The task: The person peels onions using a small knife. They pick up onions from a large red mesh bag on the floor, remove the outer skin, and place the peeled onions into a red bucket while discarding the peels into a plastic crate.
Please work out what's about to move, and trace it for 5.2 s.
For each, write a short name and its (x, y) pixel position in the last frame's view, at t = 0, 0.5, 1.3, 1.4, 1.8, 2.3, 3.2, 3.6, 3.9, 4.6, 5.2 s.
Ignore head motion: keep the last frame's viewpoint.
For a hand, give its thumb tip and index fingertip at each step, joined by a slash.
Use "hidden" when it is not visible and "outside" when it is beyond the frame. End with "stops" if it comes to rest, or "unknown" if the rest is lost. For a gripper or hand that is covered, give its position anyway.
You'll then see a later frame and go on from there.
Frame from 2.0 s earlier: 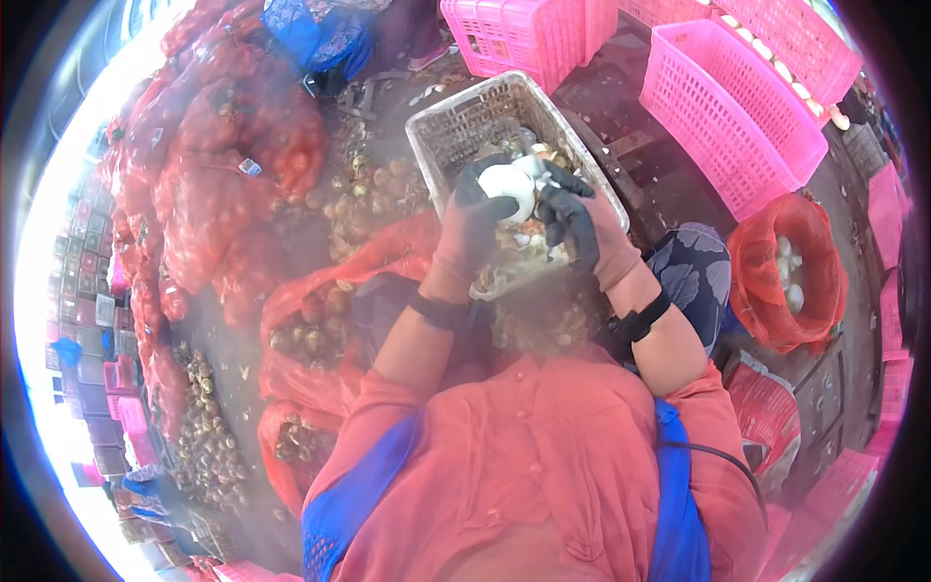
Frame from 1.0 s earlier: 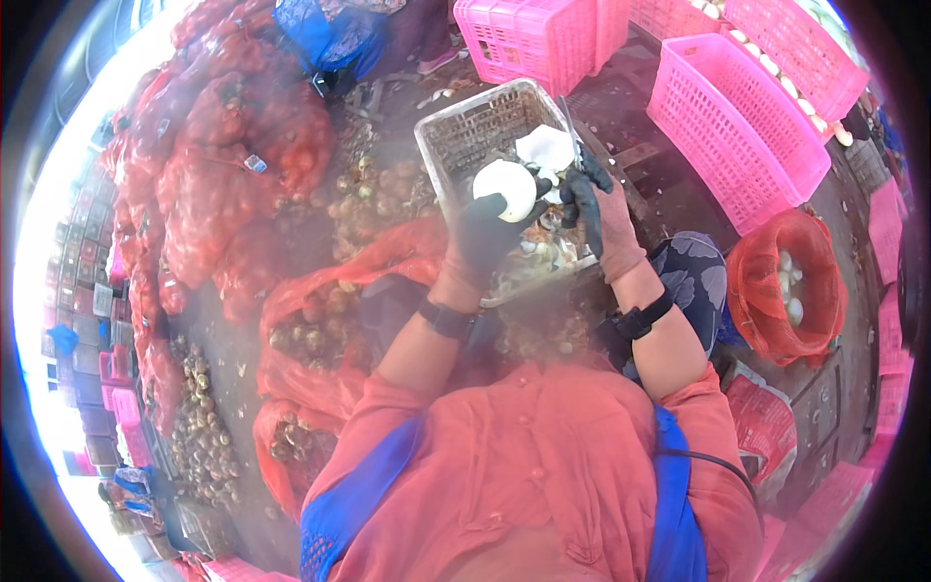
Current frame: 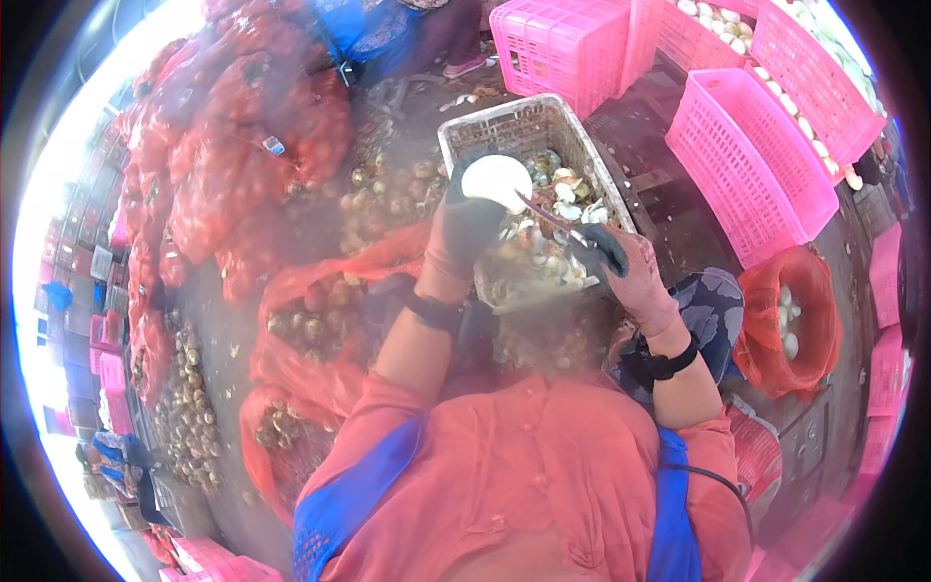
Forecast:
small knife: (551, 220) (548, 225) (543, 227) (543, 226) (573, 186) (540, 232) (585, 165) (591, 194) (531, 227) (535, 224) (562, 217)
white onion: (496, 185) (494, 200) (490, 201) (491, 203) (492, 202) (489, 208) (573, 207) (539, 206) (527, 205) (524, 217) (487, 200)
left hand: (502, 211)/(509, 197) (505, 216)/(498, 175) (494, 214)/(497, 186) (494, 212)/(500, 188) (497, 205)/(506, 188) (468, 198)/(498, 178) (570, 241)/(545, 181) (555, 239)/(540, 176) (550, 240)/(525, 175) (535, 244)/(523, 193) (502, 227)/(494, 180)
right hand: (587, 258)/(585, 229) (588, 255)/(589, 228) (582, 259)/(580, 233) (582, 256)/(583, 231) (592, 229)/(599, 209) (581, 263)/(578, 231) (593, 205)/(560, 206) (586, 225)/(575, 225) (574, 264)/(568, 227) (570, 257)/(574, 229) (582, 237)/(589, 238)

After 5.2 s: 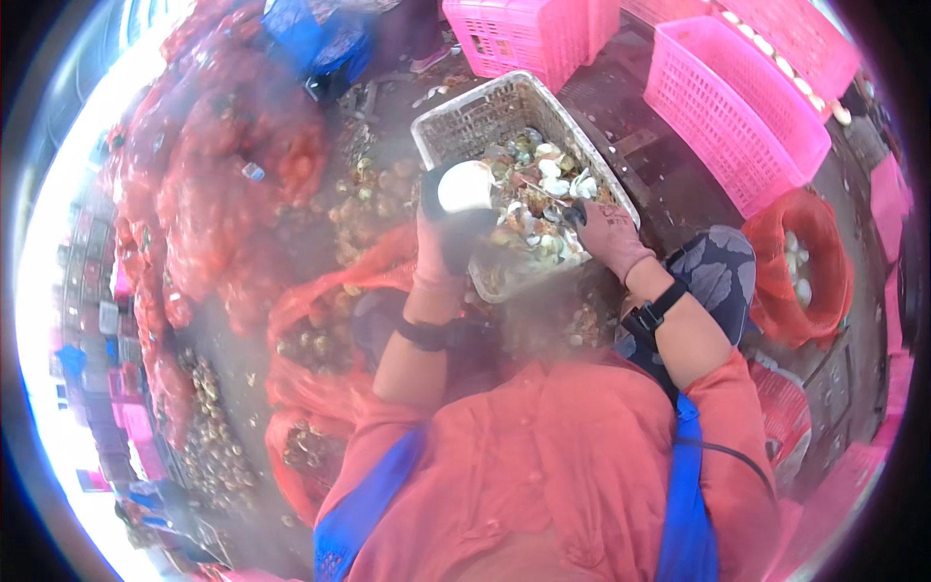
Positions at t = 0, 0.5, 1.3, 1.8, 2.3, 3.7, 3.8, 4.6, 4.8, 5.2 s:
small knife: (550, 195) (510, 201) (536, 159) (777, 147) (692, 115) (529, 190) (526, 191) (514, 212) (500, 193) (553, 107)
white onion: (467, 191) (492, 202) (512, 204) (729, 172) hidden hidden hidden hidden hidden hidden
brown-skinned onion: hidden hidden hidden hidden hidden (399, 368) (399, 370) (386, 360) (354, 309) (506, 144)
left hand: (487, 216)/(471, 169) (521, 233)/(487, 172) (534, 236)/(505, 165) (502, 196)/(494, 147) (440, 174)/(434, 139) (406, 378)/(396, 379) (405, 374)/(393, 376) (372, 361)/(378, 351) (335, 315)/(345, 300) (482, 156)/(474, 111)
right hand: (573, 213)/(581, 212) (553, 236)/(546, 199) (553, 202)/(531, 200) (750, 191)/(736, 181) (684, 184)/(688, 161) (548, 224)/(543, 211) (549, 225)/(543, 211) (528, 243)/(533, 221) (510, 230)/(509, 227) (559, 147)/(530, 157)

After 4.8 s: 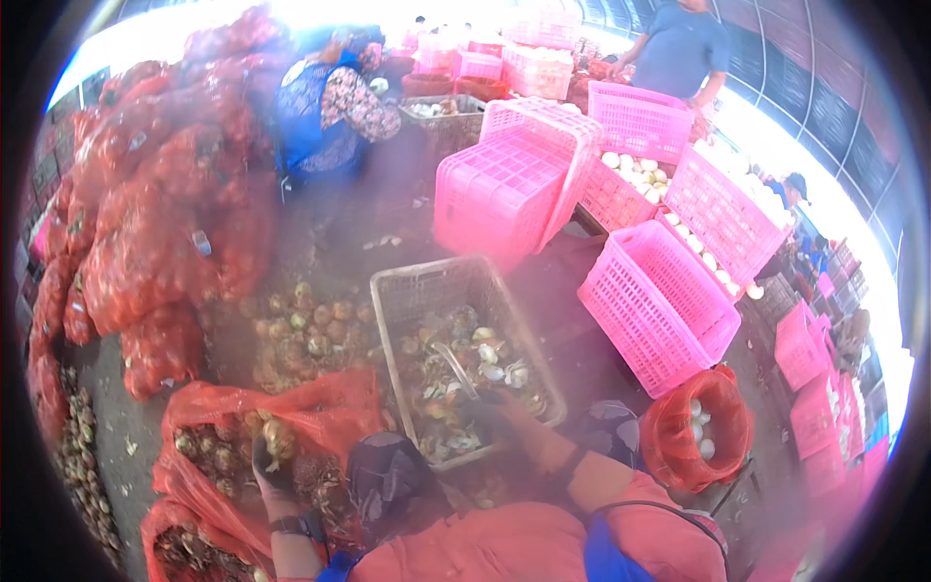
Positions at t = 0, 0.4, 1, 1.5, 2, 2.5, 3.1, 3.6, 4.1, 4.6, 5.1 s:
small knife: (458, 372) (526, 309) (501, 371) (486, 387) (477, 391) (475, 392) (486, 392) (485, 394) (490, 400) (486, 394) (485, 380)
brown-skinned onion: (276, 438) (486, 337) (450, 347) (452, 346) (439, 356) (442, 376) (455, 370) (449, 374) (456, 388) (448, 389) (469, 397)
left hand: (255, 438)/(268, 426) (475, 349)/(470, 304) (445, 358)/(449, 339) (451, 351)/(451, 325) (440, 363)/(442, 334) (415, 369)/(436, 338) (443, 372)/(452, 342) (440, 378)/(438, 346) (409, 378)/(456, 366) (420, 361)/(456, 353) (446, 372)/(473, 355)
right hand: (464, 408)/(458, 402) (522, 344)/(495, 348) (515, 413)/(522, 386) (523, 418)/(521, 392) (510, 421)/(508, 394) (505, 416)/(506, 389) (510, 425)/(511, 404) (512, 425)/(510, 405) (514, 427)/(515, 399) (517, 422)/(503, 429) (507, 421)/(516, 375)

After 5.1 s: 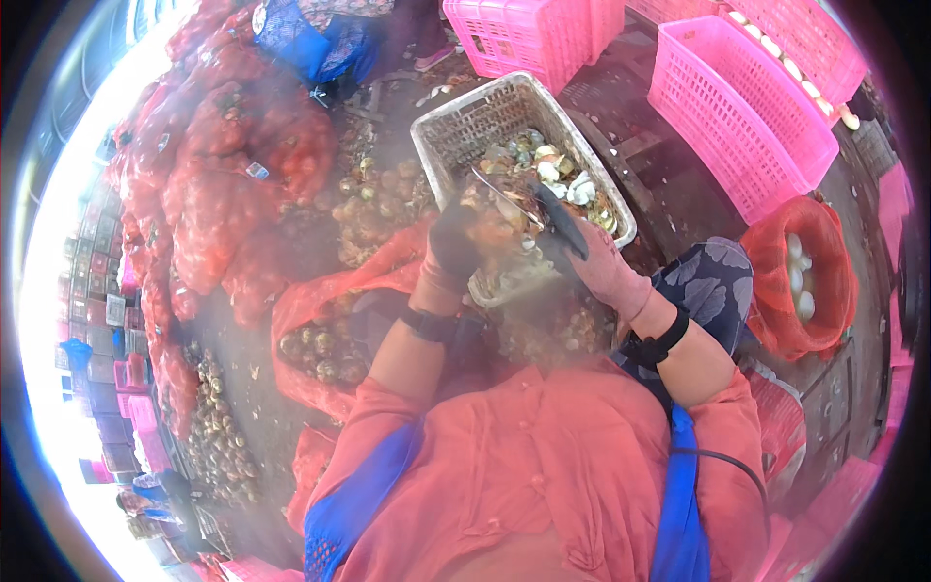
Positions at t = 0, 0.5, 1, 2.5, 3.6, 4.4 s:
small knife: (509, 199) (524, 183) (501, 194) (518, 223) (519, 235) (532, 234)
brown-skinned onion: (492, 221) (496, 223) (502, 220) (466, 177) (481, 211) (483, 228)
left hand: (458, 197)/(488, 173) (482, 221)/(505, 193) (482, 215)/(494, 195) (481, 203)/(459, 155) (465, 221)/(482, 180) (467, 228)/(489, 201)
right hand: (545, 245)/(544, 189) (549, 236)/(533, 180) (536, 237)/(524, 198) (560, 257)/(556, 229) (570, 262)/(550, 223) (584, 257)/(561, 214)

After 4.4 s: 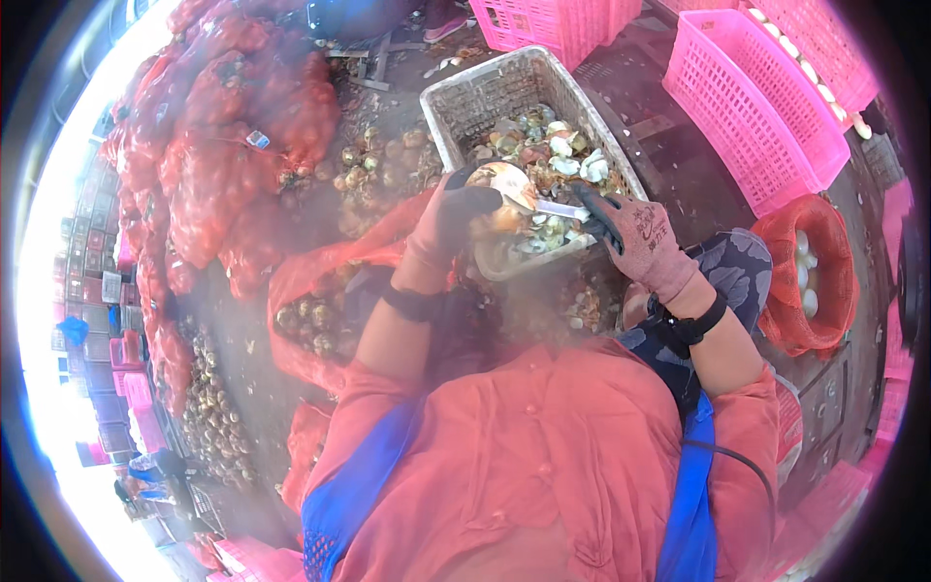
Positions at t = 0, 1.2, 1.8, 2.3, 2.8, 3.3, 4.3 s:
small knife: (550, 207) (540, 169) (574, 176) (528, 176) (585, 146) (515, 185) (571, 149)
brown-skinned onion: (500, 196) (523, 189) (528, 193) (516, 174) (527, 196) (494, 161) (503, 169)
left hand: (485, 196)/(507, 170) (518, 211)/(516, 158) (522, 207)/(530, 156) (517, 186)/(507, 143) (516, 211)/(529, 160) (506, 186)/(497, 144) (499, 190)/(493, 139)
right hand: (601, 234)/(580, 188) (574, 219)/(568, 183) (584, 198)/(580, 173) (575, 226)/(562, 161) (607, 186)/(592, 166) (556, 226)/(561, 159) (580, 187)/(573, 167)

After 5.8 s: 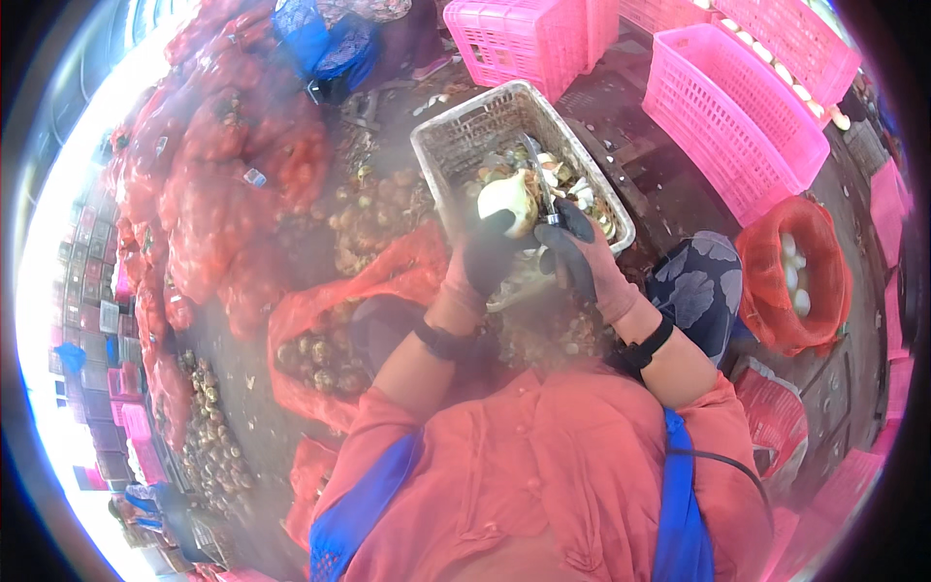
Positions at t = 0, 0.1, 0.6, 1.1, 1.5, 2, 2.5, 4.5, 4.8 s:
small knife: (541, 183) (549, 174) (492, 209) (543, 197) (507, 216) (497, 232) (560, 195) (580, 188) (507, 219)
brown-skinned onion: (508, 205) (498, 199) (494, 200) (479, 209) (493, 205) (513, 232) (516, 237) (511, 237) (498, 219)
left hand: (503, 213)/(517, 187) (492, 209)/(504, 185) (502, 215)/(499, 181) (476, 230)/(475, 184) (503, 232)/(494, 189) (521, 257)/(519, 209) (523, 270)/(523, 205) (521, 262)/(513, 194) (500, 236)/(489, 183)
right hand: (541, 232)/(537, 218) (553, 233)/(547, 208) (539, 248)/(533, 217) (564, 225)/(551, 222) (561, 251)/(548, 201) (558, 256)/(541, 224) (578, 225)/(562, 196) (586, 209)/(573, 193) (544, 253)/(541, 197)

